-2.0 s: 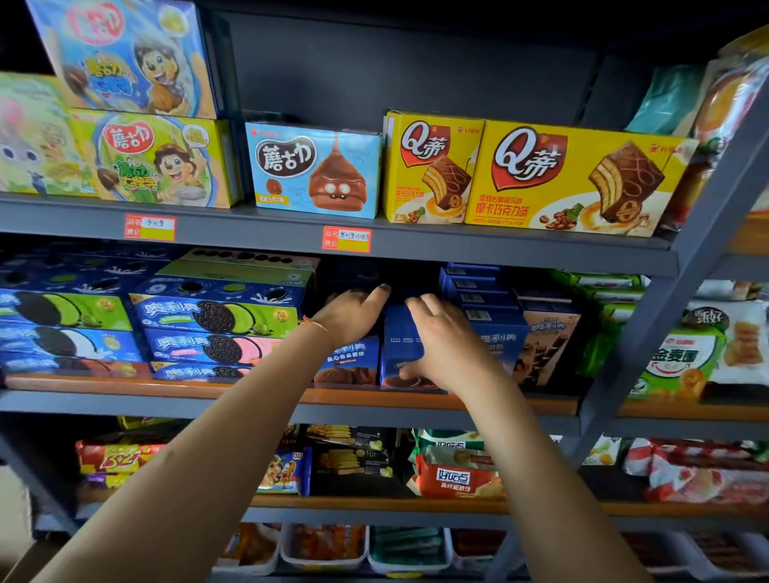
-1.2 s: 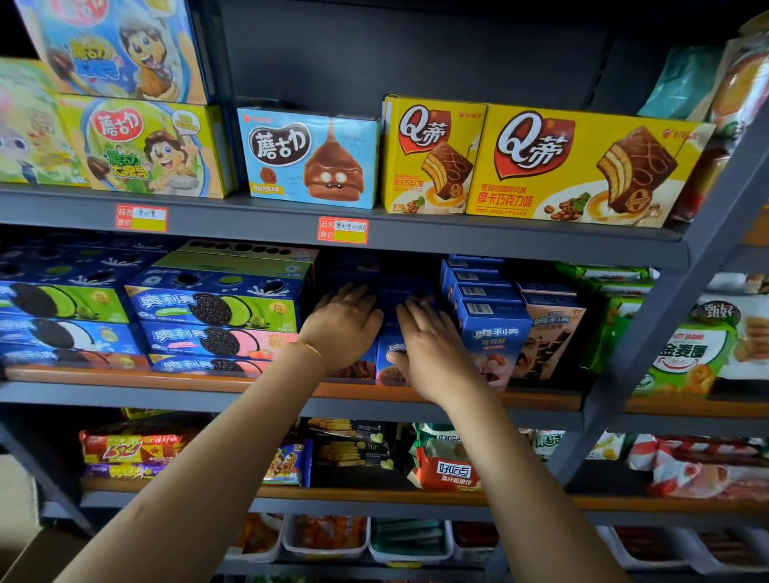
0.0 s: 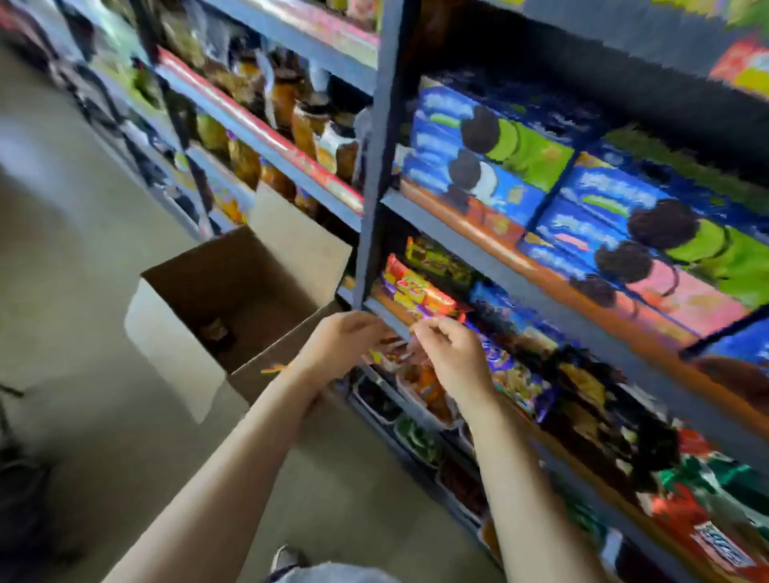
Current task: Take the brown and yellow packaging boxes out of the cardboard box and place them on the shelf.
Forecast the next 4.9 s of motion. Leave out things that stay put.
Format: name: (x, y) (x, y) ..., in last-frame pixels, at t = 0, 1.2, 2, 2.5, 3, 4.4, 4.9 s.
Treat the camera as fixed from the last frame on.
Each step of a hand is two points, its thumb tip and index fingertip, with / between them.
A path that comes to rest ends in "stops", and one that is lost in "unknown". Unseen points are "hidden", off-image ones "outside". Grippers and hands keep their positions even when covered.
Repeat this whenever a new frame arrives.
brown Q cake box: (216, 333) (216, 333) (210, 330) (191, 246) (133, 164) outside outside
left hand: (382, 334)/(388, 341) (180, 302)/(147, 301) (175, 305)/(156, 296) (197, 244)/(173, 234) (85, 142)/(160, 168) outside outside
right hand: (417, 328)/(408, 339) (213, 297)/(212, 295) (220, 337)/(224, 316) (216, 245)/(199, 257) (172, 172)/(178, 175) outside outside

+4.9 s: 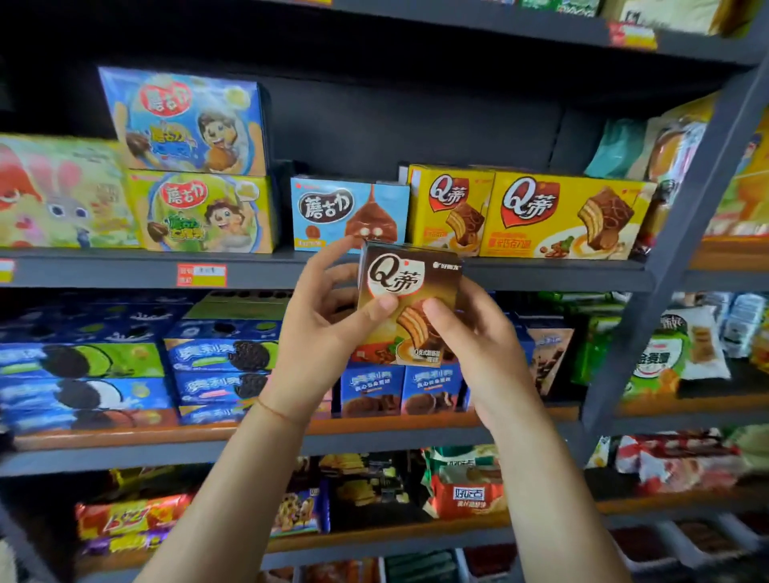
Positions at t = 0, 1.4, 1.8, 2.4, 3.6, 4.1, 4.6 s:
brown Q cake box: (408, 304) (468, 214) (449, 210) (444, 208) hidden hidden hidden
yellow fox-and-rabbit biscuit box: (50, 192) (50, 192) (50, 192) (50, 192) (16, 194) (47, 201) (32, 200)
small yellow Q cake box: (449, 210) (445, 165) (437, 163) (433, 162) hidden hidden hidden
left hand: (395, 297)/(361, 244) (384, 204)/(367, 183) (384, 205)/(366, 183) (385, 206)/(367, 185) outside outside outside
right hand: (427, 302)/(433, 274) (467, 230)/(481, 180) (448, 236)/(457, 182) (445, 232)/(457, 183) outside outside/(3, 140) outside

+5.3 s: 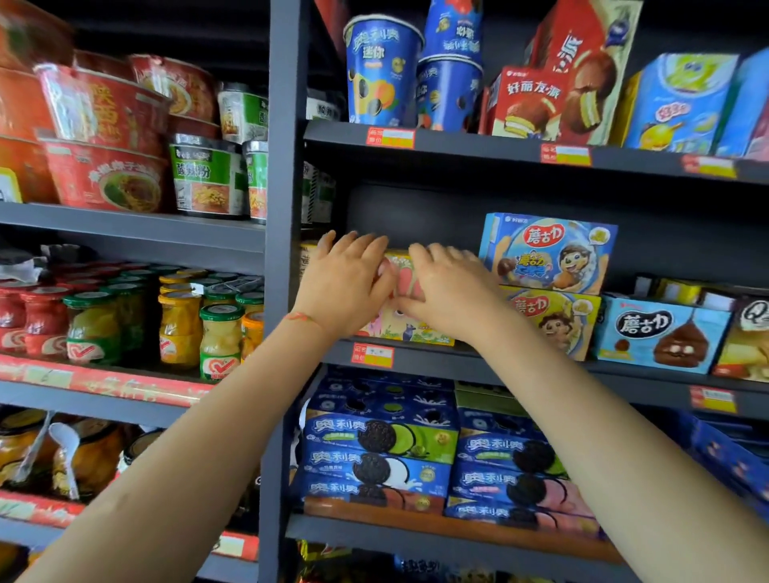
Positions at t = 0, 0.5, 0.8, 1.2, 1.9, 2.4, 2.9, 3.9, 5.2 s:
yellow-green cartoon mushroom biscuit box: (547, 322) (547, 322) (547, 322) (547, 322) (547, 322) (547, 322) (547, 322) (547, 322) (526, 322)
left hand: (386, 266)/(379, 243) (420, 270)/(388, 244) (413, 272)/(381, 244) (404, 256)/(383, 245) (410, 267)/(386, 243) (418, 306)/(399, 245) (435, 275)/(407, 246) (444, 278)/(409, 246) (487, 245)/(476, 200)
right hand: (390, 298)/(413, 255) (437, 267)/(449, 214) (399, 297)/(416, 237) (404, 266)/(412, 255) (404, 287)/(418, 243) (408, 317)/(423, 239) (405, 325)/(415, 252) (418, 312)/(430, 237) (563, 303)/(605, 262)

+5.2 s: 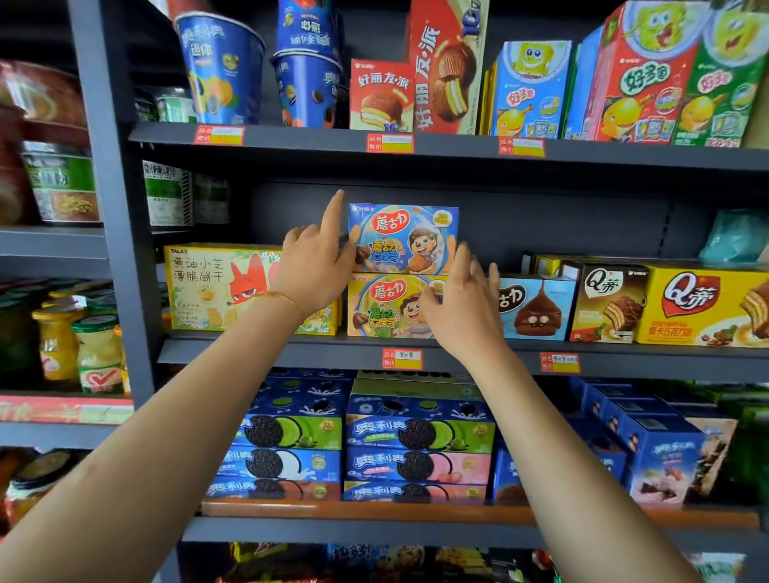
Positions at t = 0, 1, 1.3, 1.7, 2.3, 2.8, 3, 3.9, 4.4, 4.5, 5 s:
left hand: (347, 235)/(334, 191) (365, 299)/(336, 239) (363, 300)/(333, 241) (365, 297)/(333, 243) (352, 294)/(324, 237) (352, 292)/(325, 244) (352, 292)/(325, 242) (360, 295)/(331, 245) stops
right hand: (426, 285)/(463, 243) (394, 299)/(429, 282) (390, 298)/(426, 284) (384, 297)/(423, 281) (385, 281)/(426, 259) (388, 283)/(426, 260) (393, 280)/(427, 258) (401, 280)/(438, 251) (382, 280)/(412, 271) (381, 282)/(409, 271) (385, 285)/(403, 276)

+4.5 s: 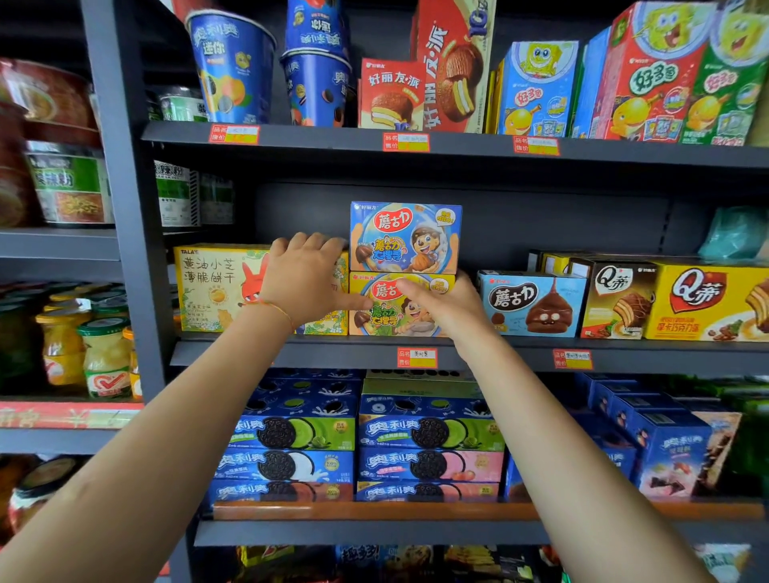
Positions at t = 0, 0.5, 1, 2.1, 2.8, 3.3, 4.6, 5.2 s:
brown Q cake box: (618, 298) (618, 298) (618, 298) (618, 298) (618, 298) (618, 298) (625, 301) (637, 289)
light blue chocolate mushroom box: (531, 305) (531, 305) (531, 305) (505, 307) (503, 306) (503, 306) (502, 307) (497, 309)
left hand: (372, 299)/(342, 242) (371, 299)/(342, 240) (383, 284)/(333, 212) (437, 298)/(438, 250) (431, 291)/(428, 243) (395, 262)/(353, 208) (514, 299)/(504, 269) (384, 240)/(331, 191)
right hand: (395, 281)/(420, 270) (398, 284)/(414, 275) (408, 279)/(472, 247) (467, 281)/(473, 269) (484, 224)/(474, 236) (432, 221)/(447, 216) (583, 263)/(586, 258) (426, 207)/(457, 191)

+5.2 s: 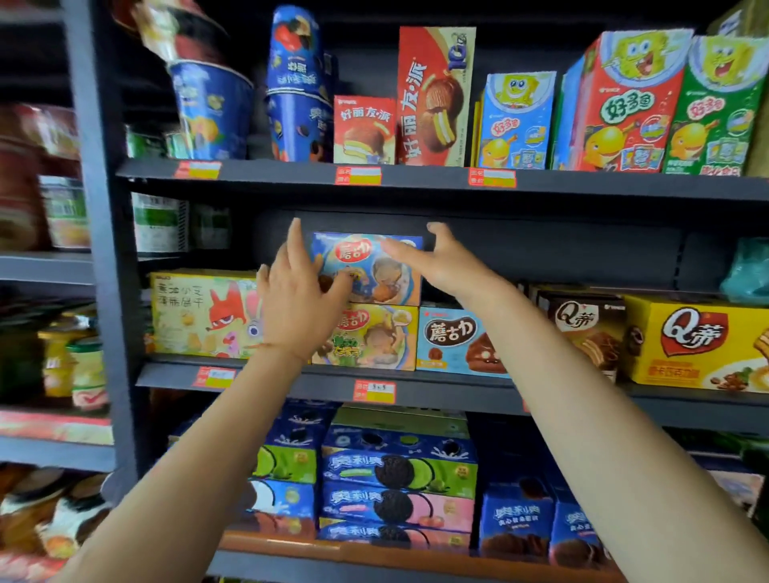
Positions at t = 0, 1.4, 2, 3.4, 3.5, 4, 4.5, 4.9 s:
blue cartoon mushroom biscuit box: (367, 268) (469, 274) (482, 287) hidden hidden hidden hidden hidden
yellow-green cartoon mushroom biscuit box: (365, 337) (365, 337) (365, 337) (365, 337) (365, 337) (365, 337) (383, 336) (376, 334)
left hand: (345, 270)/(295, 221) (446, 331)/(426, 304) (449, 329)/(426, 304) (399, 318)/(378, 304) (400, 318)/(380, 306) (404, 316)/(376, 295) (412, 321)/(385, 300) (421, 338)/(378, 307)
right hand: (384, 239)/(429, 221) (485, 293)/(494, 244) (493, 288)/(498, 266) (428, 330)/(440, 280) (428, 339)/(439, 296) (434, 332)/(438, 282) (441, 320)/(438, 290) (419, 352)/(440, 299)

